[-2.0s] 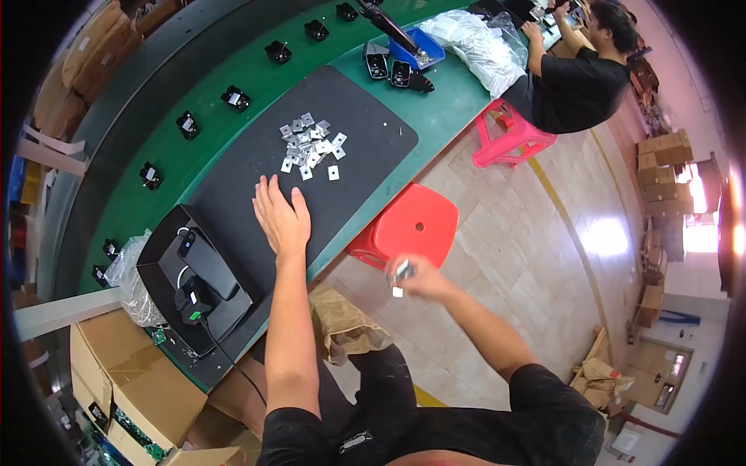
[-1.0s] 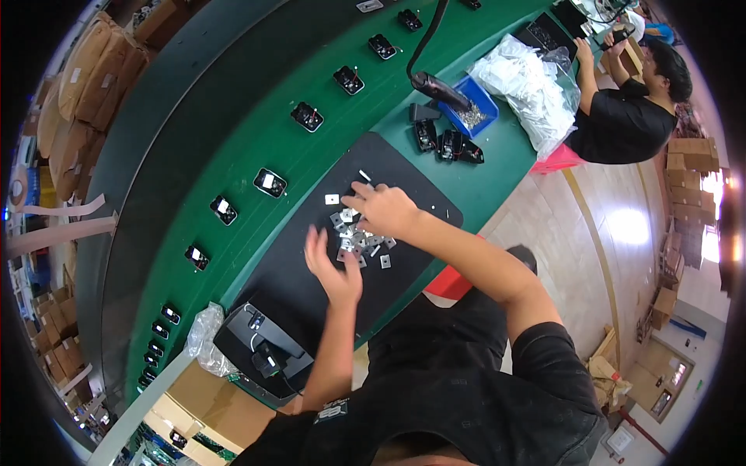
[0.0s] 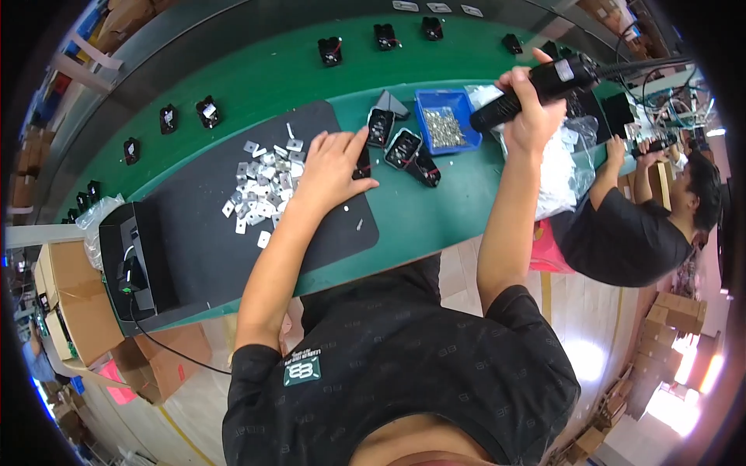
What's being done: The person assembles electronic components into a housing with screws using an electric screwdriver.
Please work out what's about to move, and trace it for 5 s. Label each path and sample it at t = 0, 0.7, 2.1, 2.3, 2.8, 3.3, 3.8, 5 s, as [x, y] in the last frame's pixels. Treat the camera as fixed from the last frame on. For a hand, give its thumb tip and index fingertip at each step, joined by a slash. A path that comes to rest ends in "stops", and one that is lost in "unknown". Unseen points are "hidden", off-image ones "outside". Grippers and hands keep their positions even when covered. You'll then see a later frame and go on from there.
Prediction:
black electric screwdriver: [534, 92] [514, 109] [518, 110] [520, 114] [526, 134] [497, 158] [475, 131] [421, 129]
black plastic housing: [360, 161] [362, 160] [346, 164] [347, 168] [359, 165] [354, 153] [354, 153] [354, 162]
square metal plate: hidden [286, 133] [351, 156] [349, 157] [350, 155] [350, 154] [350, 154] [354, 159]
left hand: [372, 181]/[364, 131] [289, 131]/[281, 128] [347, 158]/[345, 142] [345, 158]/[343, 144] [370, 167]/[373, 133] [400, 198]/[398, 173] [390, 184]/[384, 165] [360, 191]/[351, 145]
right hand: [510, 70]/[529, 53] [499, 86]/[516, 79] [492, 100]/[511, 78] [498, 100]/[516, 81] [537, 122]/[551, 89] [528, 157]/[531, 106] [492, 130]/[500, 86] [397, 145]/[415, 99]

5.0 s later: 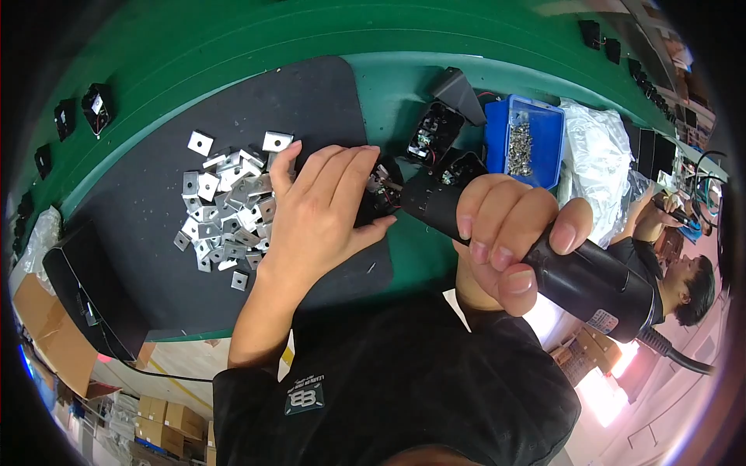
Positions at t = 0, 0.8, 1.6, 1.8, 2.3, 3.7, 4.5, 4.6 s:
black electric screwdriver: [530, 248] [514, 250] [506, 263] [523, 252] [628, 206] [623, 220] [615, 247] [615, 249]
black plastic housing: [378, 190] hidden [377, 187] [378, 187] [193, 22] [149, 33] stops
black plastic housing: outside outside outside outside outside outside [351, 159] [347, 158]
square metal plate: [377, 181] hidden hidden hidden [197, 13] [153, 26] stops
square metal plate: hidden hidden hidden hidden hidden [267, 148] [348, 154] [342, 157]
right hand: [486, 274]/[566, 240] [481, 283]/[550, 254] [457, 293]/[510, 267] [474, 258]/[534, 228] [629, 193]/[659, 171] [642, 232]/[669, 210] [638, 287]/[669, 255] [637, 290]/[669, 257]

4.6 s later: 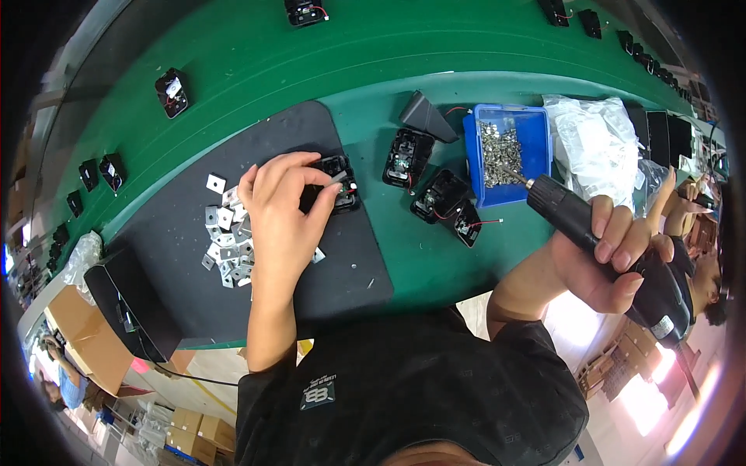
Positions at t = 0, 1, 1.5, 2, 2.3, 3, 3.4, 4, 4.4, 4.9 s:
black electric screwdriver: [606, 250] [544, 302] [491, 258] [441, 231] [423, 228] [641, 292] [614, 154] [598, 151] [627, 207] [626, 221]
black plastic housing: [336, 185] [341, 180] [341, 180] [344, 185] [347, 184] [234, 67] [217, 70] [192, 75] stops
black plastic housing: [305, 10] [305, 10] [305, 10] [305, 10] [305, 10] [305, 10] [305, 10] [339, 188] stops
square metal plate: [335, 184] [338, 175] [338, 175] [348, 174] [350, 171] [232, 64] [216, 66] [194, 70] stops
square metal plate: hidden hidden hidden hidden hidden hidden hidden hidden [291, 191] [324, 187]
left hand: [331, 188]/[321, 178] [389, 246]/[388, 229] [347, 224]/[329, 147] [349, 213]/[344, 153] [353, 212]/[348, 152] [234, 96]/[220, 42] [247, 52]/outside [344, 228]/[330, 153] [294, 203]/[285, 178] [319, 197]/[310, 187]
right hand: [633, 295]/[672, 253] [562, 383]/[623, 338] [491, 324]/[564, 275] [411, 249]/[462, 213] [382, 259]/[434, 223] [654, 372]/[712, 312] [579, 137]/[619, 108] [574, 134]/[607, 108] [631, 204]/[668, 179] [636, 233]/[670, 202]

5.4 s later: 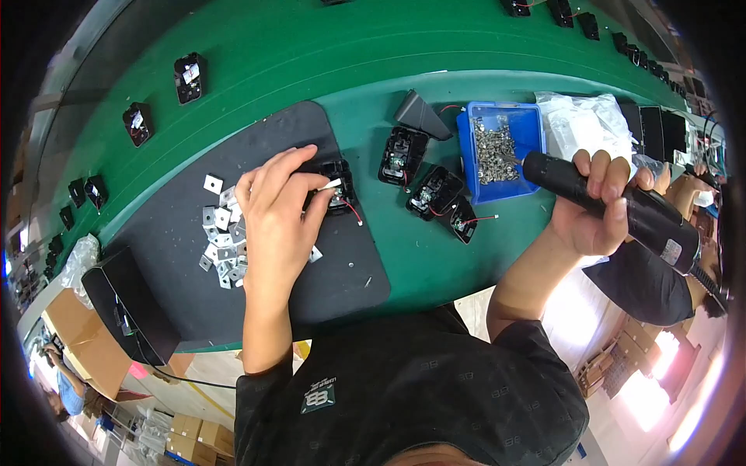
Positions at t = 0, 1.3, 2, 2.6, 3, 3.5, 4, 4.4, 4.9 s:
black electric screwdriver: [612, 207] [565, 279] [452, 215] [430, 229] [555, 263] [589, 154] [601, 172] [605, 243] [592, 264]
black plastic housing: [335, 189] [335, 184] [342, 188] [337, 189] [311, 162] [217, 66] stops
black plastic housing: outside outside outside outside outside outside [285, 3] [323, 168] [338, 184]
square metal plate: [330, 184] [333, 182] [343, 179] [345, 176] [310, 155] [218, 59] stops
left hand: [320, 192]/[318, 180] [399, 257]/[390, 232] [348, 214]/[341, 153] [352, 212]/[347, 155] [319, 187]/[303, 122] [243, 67]/outside [275, 22]/outside [320, 195]/[320, 120] [259, 197]/[247, 178]
right hand: [613, 206]/[645, 173] [587, 361]/[642, 310] [418, 238]/[475, 192] [380, 257]/[426, 229] [544, 305]/[621, 277] [563, 137]/[596, 114] [592, 160]/[625, 139] [619, 267]/[653, 242] [601, 285]/[639, 255]

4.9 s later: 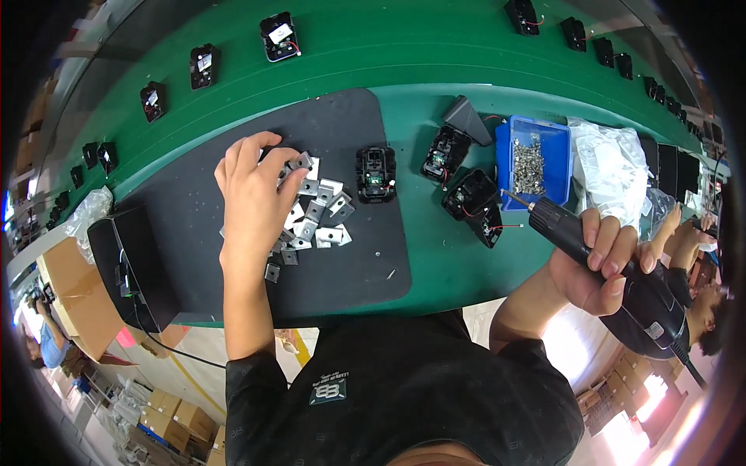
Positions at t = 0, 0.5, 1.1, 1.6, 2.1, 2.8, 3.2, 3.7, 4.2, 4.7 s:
black electric screwdriver: [608, 270] [606, 252] [645, 266] [647, 286] [597, 312] [564, 311] [578, 335] [541, 325] [530, 309] [527, 282]
black plastic housing: [375, 174] [365, 183] [357, 177] [380, 169] stops
square metal plate: [298, 163] [371, 180] [370, 181] [378, 162] stops
left hand: [295, 174]/[287, 153] [362, 188]/[358, 178] [355, 170]/[357, 148] [359, 180]/[366, 136] [385, 252]/[382, 242] [383, 271]/[387, 264] [397, 269]/[407, 260] [402, 268]/[413, 257] [399, 260]/[405, 247] [398, 260]/[404, 234]
right hand: [615, 289]/[650, 264] [615, 289]/[650, 257] [606, 276]/[645, 250] [604, 307]/[638, 262] [535, 350]/[572, 300] [498, 350]/[528, 300] [535, 357]/[577, 316] [536, 366]/[586, 326] [519, 356]/[569, 321] [514, 334]/[562, 302]

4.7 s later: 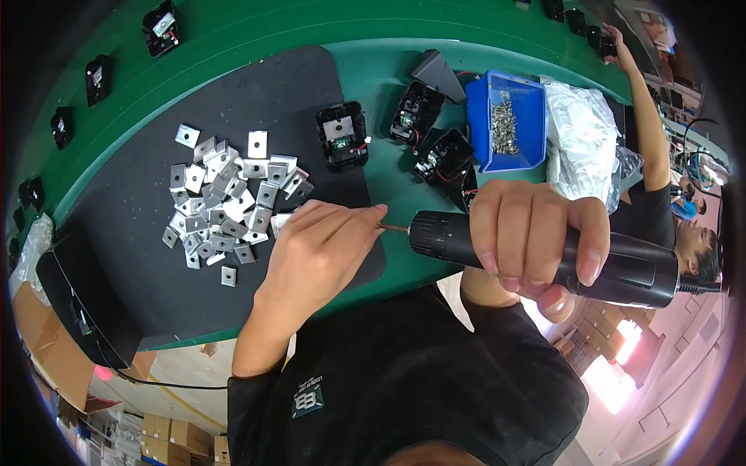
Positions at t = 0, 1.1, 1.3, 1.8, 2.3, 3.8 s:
black electric screwdriver: [545, 253] [511, 166] [505, 185] [598, 208] [604, 153] [611, 229]
black plastic housing: [343, 135] [351, 138] [349, 138] [361, 128] outside [126, 51]
square metal plate: [338, 128] [351, 125] [352, 124] [358, 117] outside [127, 46]
left hand: [373, 239]/[379, 208] [350, 170]/[351, 103] [353, 170]/[354, 104] [347, 155]/[350, 81] [246, 9]/outside [301, 208]/[287, 184]
right hand: [533, 311]/[589, 272] [465, 165]/[532, 126] [424, 174]/[499, 147] [551, 224]/[631, 146] [574, 115]/[605, 112] [629, 245]/[653, 223]

